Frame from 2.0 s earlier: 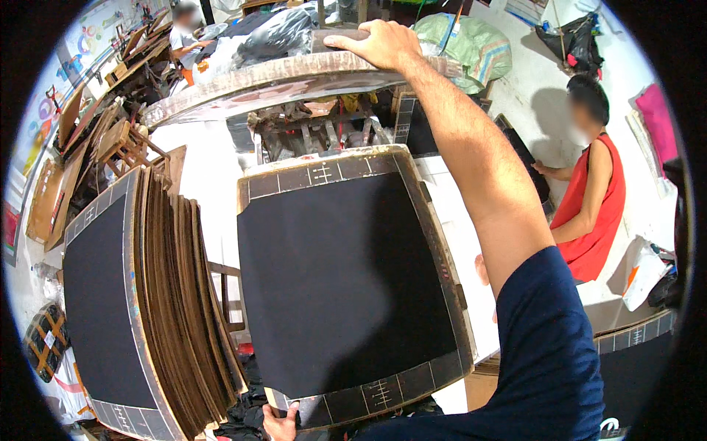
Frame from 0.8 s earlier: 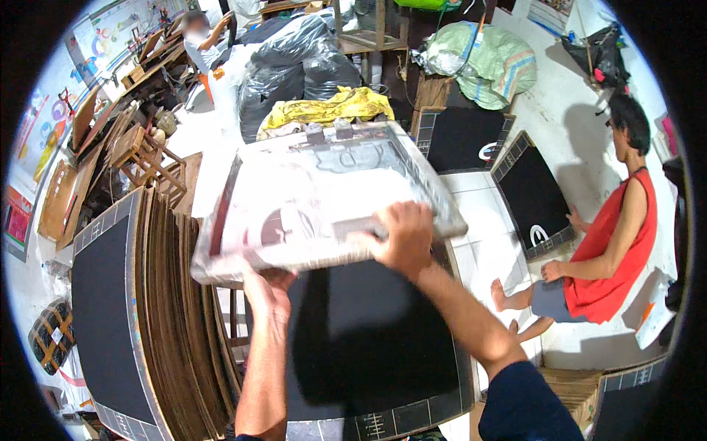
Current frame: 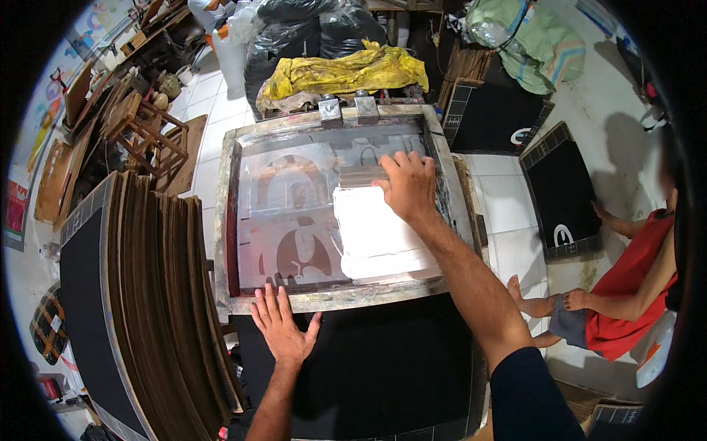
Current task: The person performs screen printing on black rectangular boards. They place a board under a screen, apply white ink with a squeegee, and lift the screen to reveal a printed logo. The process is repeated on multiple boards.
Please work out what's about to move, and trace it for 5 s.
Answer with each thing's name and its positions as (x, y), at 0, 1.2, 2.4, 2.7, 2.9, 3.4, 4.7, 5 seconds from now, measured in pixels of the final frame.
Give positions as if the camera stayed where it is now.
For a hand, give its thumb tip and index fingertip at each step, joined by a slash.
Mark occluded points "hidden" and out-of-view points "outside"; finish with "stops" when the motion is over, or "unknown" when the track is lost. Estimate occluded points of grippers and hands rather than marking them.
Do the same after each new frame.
wooden screen printing frame: (337, 209) (347, 213) (347, 214) (343, 214) (343, 214) (340, 213) hidden (337, 186)
wooden squeegee: (381, 176) (398, 268) (397, 263) (398, 268) (397, 252) (389, 224) hidden (421, 228)
left hand: (316, 314)/(279, 288) (305, 316)/(264, 292) (222, 315)/(204, 309) (223, 317)/(203, 311) (223, 319)/(204, 312) (225, 319)/(205, 312) (349, 308)/(330, 285) (227, 334)/(255, 289)
right hand: (374, 182)/(384, 170) (407, 274)/(402, 261) (413, 263)/(405, 250) (416, 272)/(407, 254) (409, 258)/(401, 240) (402, 237)/(395, 219) unknown

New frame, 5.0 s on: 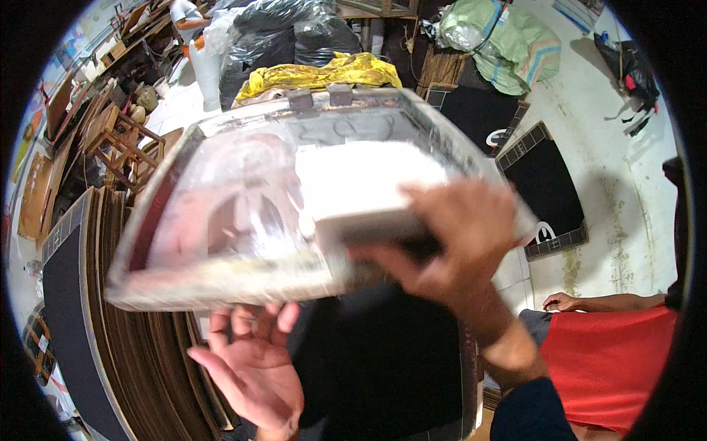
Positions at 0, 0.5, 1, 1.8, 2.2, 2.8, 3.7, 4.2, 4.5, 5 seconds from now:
wooden screen printing frame: (309, 193) (317, 218) (319, 222) (319, 222) (314, 221) (319, 224) (324, 223) (320, 225) (316, 223) (325, 216)
wooden squeegee: (398, 232) (375, 259) (361, 217) (368, 254) (352, 185) (376, 280) (380, 286) (377, 271) (364, 221) (377, 277)
left hand: (205, 351)/(231, 303) (302, 333)/(267, 313) (296, 330)/(267, 302) (295, 333)/(267, 304) (297, 331)/(267, 304) (222, 320)/(191, 322) (243, 330)/(185, 330) stops
right hand: (361, 252)/(407, 200) (373, 257)/(374, 244) (365, 227)/(365, 214) (377, 250)/(370, 240) (360, 194)/(353, 179) (389, 284)/(382, 273) (398, 290)/(387, 277) (394, 273)/(385, 255) (373, 226)/(367, 204) (392, 280)/(382, 271)

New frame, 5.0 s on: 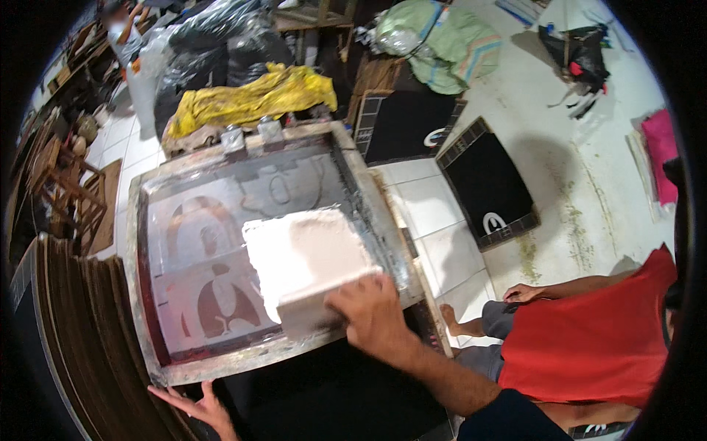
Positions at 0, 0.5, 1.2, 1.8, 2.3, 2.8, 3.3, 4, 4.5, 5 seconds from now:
wooden screen printing frame: (265, 248) (268, 236) (207, 101) (209, 131) (180, 136) (180, 115) (180, 113) (180, 121) (184, 92) (209, 72)
wooden squeegee: (329, 304) (338, 284) (268, 20) (289, 48) (311, 29) (328, 12) (319, 8) (317, 12) outside outside
board with black fabric: (39, 353) (39, 353) (39, 353) (39, 353) hidden (100, 405) (111, 428) (295, 388) (308, 387) (315, 377)
left hand: (203, 376)/(152, 385) (132, 357)/(85, 372) outside outside unknown
right hand: (345, 306)/(333, 298) (302, 302)/(346, 255) (190, 39)/(285, 16) (216, 61)/(302, 30) (236, 50)/(327, 26) (291, 12)/outside (279, 6)/outside (263, 29)/outside outside outside

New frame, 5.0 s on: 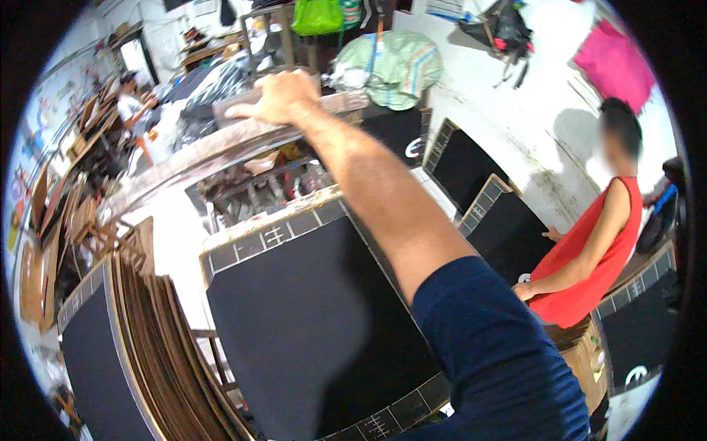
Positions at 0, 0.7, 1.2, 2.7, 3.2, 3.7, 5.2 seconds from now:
wooden screen printing frame: (232, 149) (219, 151) (221, 154) (278, 250) stops
wooden squeegee: (256, 105) (254, 100) (254, 109) (308, 249) (289, 218) (319, 268) (287, 215)
left hand: outside (288, 434)/outside (256, 403)/(234, 405) (213, 339)/(204, 347) (213, 342)/(205, 350) (213, 340)/(204, 347) (211, 347)/(199, 349)
right hand: (229, 118)/(264, 93) (231, 113)/(263, 82) (235, 123)/(267, 92) (312, 250)/(308, 245) (290, 224)/(289, 213) (329, 268)/(321, 264) (292, 221)/(286, 209)

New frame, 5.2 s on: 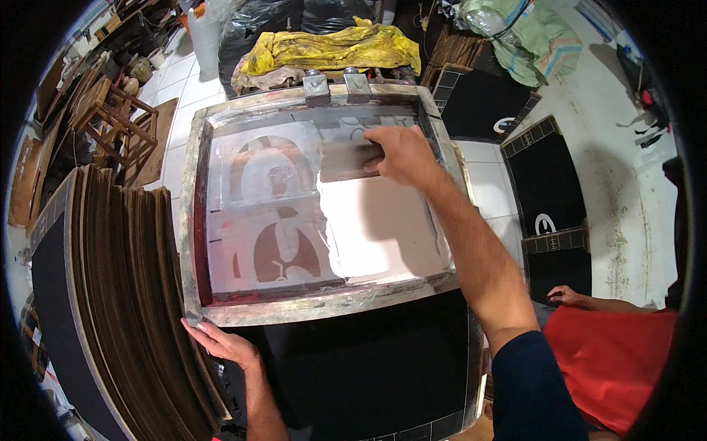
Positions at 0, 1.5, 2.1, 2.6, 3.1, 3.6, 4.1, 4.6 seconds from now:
wooden screen printing frame: (326, 203) (305, 19) (328, 19) (329, 12) outside (278, 10) (303, 6) outside
wooden squeegee: (367, 159) outside outside outside outside outside outside hidden
board with black fabric: (62, 309) (62, 309) (62, 309) (62, 309) (135, 305) (224, 344) (345, 327) (351, 321)
left hand: (199, 326)/(183, 318) outside/(155, 440) outside outside/(140, 426) (171, 437)/(148, 422) outside (264, 440)/(259, 440) (274, 438)/outside
right hand: (371, 171)/(369, 148) outside outside outside outside outside outside unknown

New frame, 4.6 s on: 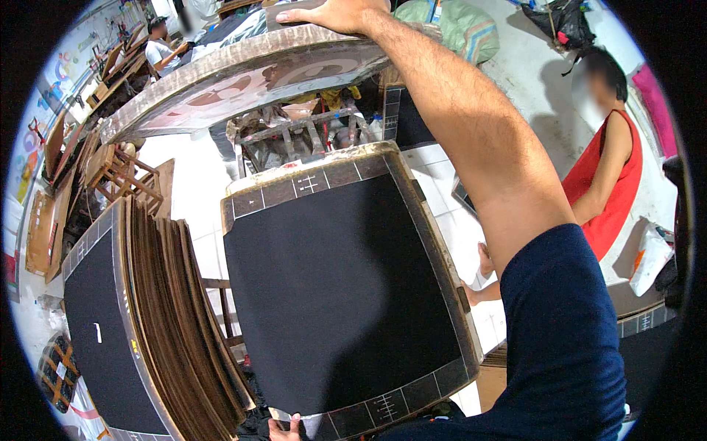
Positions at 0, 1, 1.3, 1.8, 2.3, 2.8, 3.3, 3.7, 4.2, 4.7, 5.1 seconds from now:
wooden screen printing frame: (254, 77) (283, 143) (304, 189) (307, 201) stops
wooden squeegee: (309, 14) (339, 106) (360, 220) (340, 178) (347, 210) (329, 169) (359, 229) (357, 227) (355, 211) (329, 166) (356, 227)
left hand: (297, 415)/(283, 426) (236, 301)/(231, 286) (246, 262)/(269, 260) (232, 286)/(215, 299) (232, 289)/(216, 299) (232, 291)/(215, 301) (232, 288)/(214, 298) (226, 290)/(212, 297) (224, 298)/(208, 302) stops
right hand: (284, 18)/(334, 3) (310, 114)/(343, 89) (338, 235)/(359, 214) (340, 183)/(337, 172) (352, 212)/(348, 207) (331, 172)/(327, 164) (365, 232)/(358, 223) (365, 226)/(357, 223) (363, 213)/(354, 204) (330, 171)/(325, 157) (370, 232)/(360, 222)

